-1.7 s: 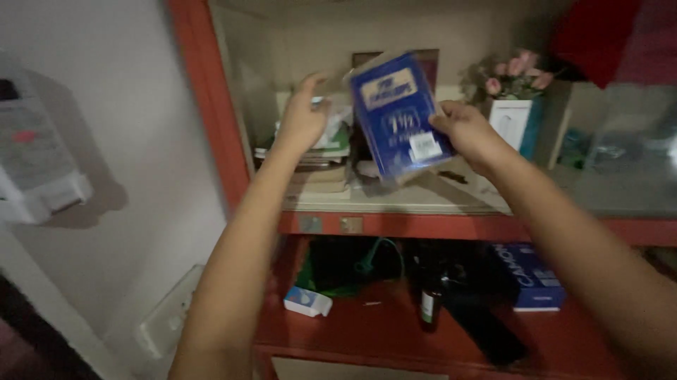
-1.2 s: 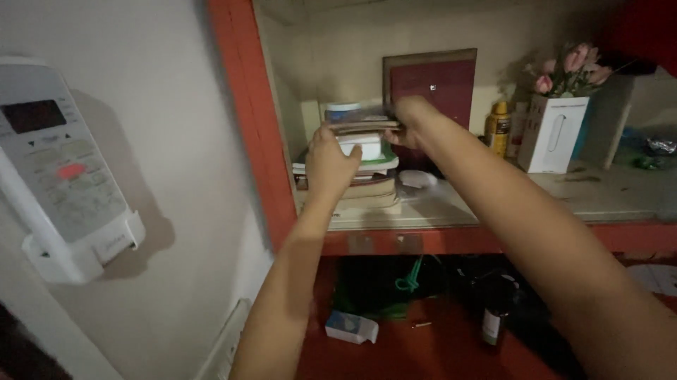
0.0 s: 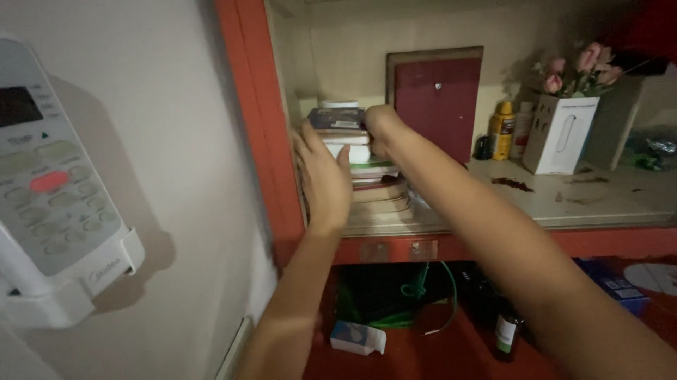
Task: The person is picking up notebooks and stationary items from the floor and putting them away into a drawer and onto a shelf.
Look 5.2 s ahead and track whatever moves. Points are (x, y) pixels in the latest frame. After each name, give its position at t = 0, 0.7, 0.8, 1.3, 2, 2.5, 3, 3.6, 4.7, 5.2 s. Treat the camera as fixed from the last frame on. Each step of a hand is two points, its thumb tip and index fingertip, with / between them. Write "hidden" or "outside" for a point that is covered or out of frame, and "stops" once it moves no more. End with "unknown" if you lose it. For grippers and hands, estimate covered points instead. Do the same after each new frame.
blue pack of pay envelopes: (338, 121) (320, 121) (316, 118) (333, 118) (333, 118) (333, 118) (333, 118) (333, 118) (333, 118) hidden
stack of long white envelopes: hidden hidden hidden hidden outside outside outside outside outside (452, 98)
white plastic box: (347, 151) (321, 148) (319, 144) (332, 149) (332, 149) (332, 149) (332, 149) (332, 149) (332, 149) (337, 135)
left hand: (346, 147)/(303, 119) (350, 166)/(325, 136) (349, 164)/(322, 134) (417, 171)/(409, 145) outside/(672, 350) outside outside outside (519, 134)/(516, 132) (339, 108)/(326, 68)
right hand: (365, 116)/(354, 120) (344, 103)/(338, 109) (339, 95)/(329, 102) (442, 105)/(415, 112) outside outside outside outside (630, 145)/(589, 137) (457, 76)/(447, 90)

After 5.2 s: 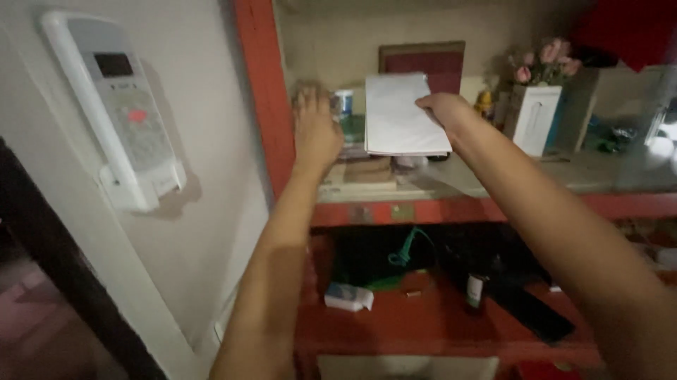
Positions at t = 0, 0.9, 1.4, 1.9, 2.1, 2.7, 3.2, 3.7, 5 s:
blue pack of pay envelopes: hidden hidden hidden hidden (336, 102) (339, 110) (338, 123) (337, 134) (326, 111)
stack of long white envelopes: (403, 114) (366, 138) (375, 140) (353, 147) (355, 149) (355, 152) (372, 148) stops
white plastic box: (325, 137) (332, 126) (327, 135) (340, 118) (354, 124) (347, 136) (334, 146) (334, 146) (346, 129)
white tub with blue label: (344, 103) (344, 103) (344, 103) hidden hidden hidden hidden (345, 116) (390, 112)
left hand: (330, 118)/(321, 89) (322, 128)/(334, 90) (322, 127)/(329, 104) (337, 132)/(340, 95) (339, 135)/(354, 96) (347, 138)/(343, 107) (339, 108)/(336, 103) (347, 118)/(337, 116) (342, 133)/(345, 105)
right hand: (419, 97)/(413, 107) (379, 135)/(386, 139) (393, 134)/(394, 144) (370, 142)/(371, 150) (367, 142)/(369, 149) (371, 127)/(375, 132) (369, 105)/(371, 101) (326, 99)/(333, 88) (383, 115)/(394, 89)

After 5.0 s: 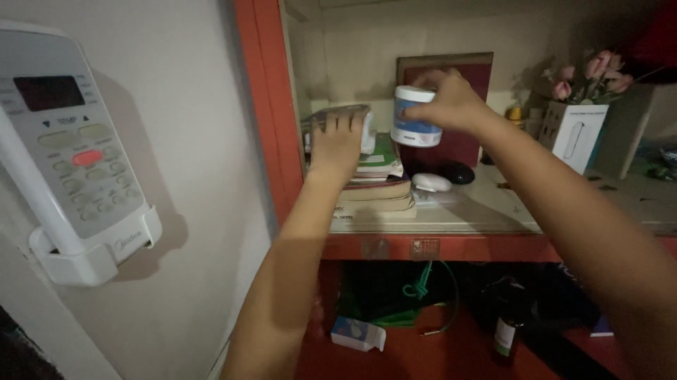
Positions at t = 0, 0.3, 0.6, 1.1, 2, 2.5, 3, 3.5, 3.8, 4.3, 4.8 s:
blue pack of pay envelopes: (336, 114) (331, 118) (346, 126) (346, 126) (346, 126) (346, 126) (346, 126) hidden hidden hidden hidden
white plastic box: (360, 135) hidden hidden hidden (358, 151) (358, 151) (358, 151) hidden hidden hidden hidden
white tub with blue label: (417, 116) (421, 134) (423, 134) (432, 132) (540, 157) (536, 158) (553, 170) (553, 170) (553, 170) hidden hidden
left hand: (355, 140)/(359, 107) (365, 160)/(362, 104) (392, 196)/(365, 116) (417, 197)/(390, 108) (517, 173)/(511, 157) (522, 183)/(514, 159) (528, 165)/(514, 139) outside/(661, 200) outside outside unknown
right hand: (406, 119)/(418, 87) (411, 141)/(423, 104) (412, 142)/(425, 106) (424, 140)/(439, 101) (524, 167)/(553, 136) (549, 173)/(537, 143) (567, 163)/(574, 142) outside outside unknown

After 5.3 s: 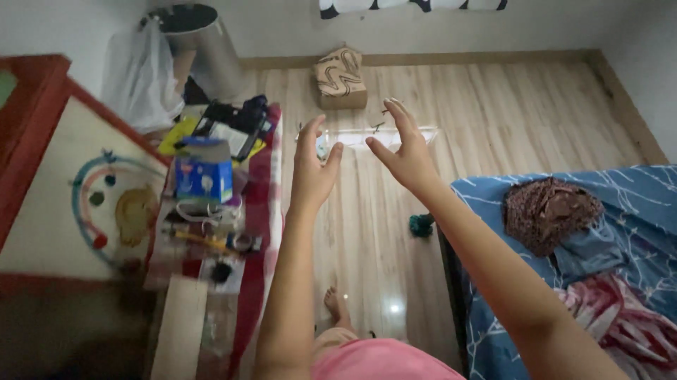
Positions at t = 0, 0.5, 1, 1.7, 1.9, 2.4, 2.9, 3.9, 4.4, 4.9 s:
small white notepad: (320, 138) (320, 138) (320, 138) (320, 138) (320, 138) (320, 138) (320, 138) (334, 85) (355, 56) (348, 28)
black pen: hidden hidden hidden (318, 106) (318, 106) (318, 106) (318, 106) (318, 106) (323, 79) (324, 79)
left hand: (340, 144)/(323, 115) (320, 87)/(307, 60) (324, 22)/(312, 0) (310, 17)/(300, 13) (313, 36)/(303, 31) (329, 77)/(323, 74) (336, 91)/(328, 92) (332, 87)/(329, 89) (332, 78)/(323, 76) (324, 76)/(323, 76)
right hand: (369, 139)/(387, 99) (357, 77)/(374, 43) (349, 15)/outside (333, 9)/outside (336, 19)/(339, 6) (347, 39)/(346, 32) (349, 52)/(347, 48) (354, 72)/(353, 68) (368, 74)/(369, 74) (363, 71)/(363, 70)

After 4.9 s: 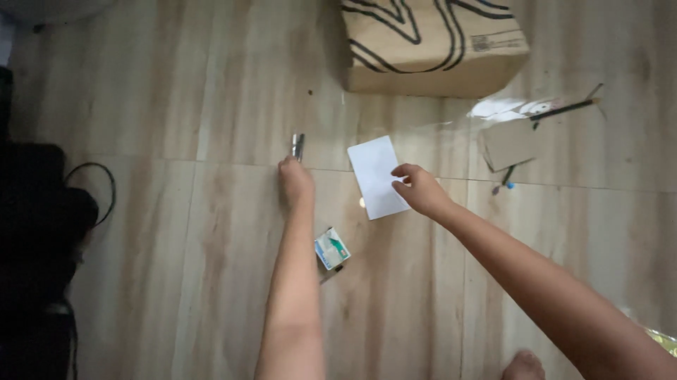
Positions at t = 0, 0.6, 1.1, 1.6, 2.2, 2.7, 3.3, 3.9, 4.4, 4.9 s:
small white notepad: (380, 176) (380, 176) (380, 176) (382, 186) (378, 195) hidden hidden hidden hidden hidden
black pen: (300, 149) (367, 160) (350, 153) (403, 181) (408, 183) (463, 142) hidden hidden hidden hidden
silver pen: (294, 148) (381, 152) hidden hidden hidden (482, 141) hidden hidden hidden hidden
left hand: (298, 166)/(295, 164) (373, 172)/(378, 162) (365, 166)/(367, 170) (362, 194)/(348, 188) (355, 190)/(347, 179) (373, 123)/(373, 100) unknown
right hand: (395, 185)/(395, 174) (402, 166)/(397, 162) (409, 166)/(404, 163) (396, 173)/(393, 175) (400, 180)/(403, 181) (484, 108)/(444, 58) unknown

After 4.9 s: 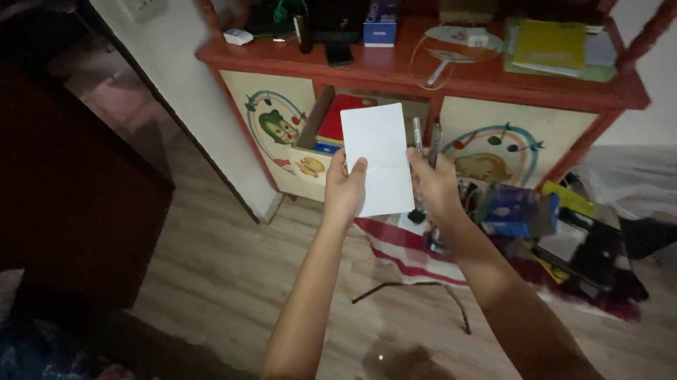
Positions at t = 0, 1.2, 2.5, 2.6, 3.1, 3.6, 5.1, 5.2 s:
small white notepad: (378, 159) (273, 15) outside outside outside outside hidden hidden
black pen: (434, 153) (304, 2) outside outside outside outside (321, 25) (333, 38)
silver pen: (418, 146) outside hidden hidden hidden outside (304, 39) (315, 46)
left hand: (363, 160)/(359, 147) (259, 15)/(264, 14) outside outside outside outside (297, 13)/(306, 10) (308, 21)/(317, 17)
right hand: (411, 152)/(410, 167) (288, 9)/(289, 18) outside outside outside outside (313, 22)/(311, 27) (326, 35)/(323, 42)

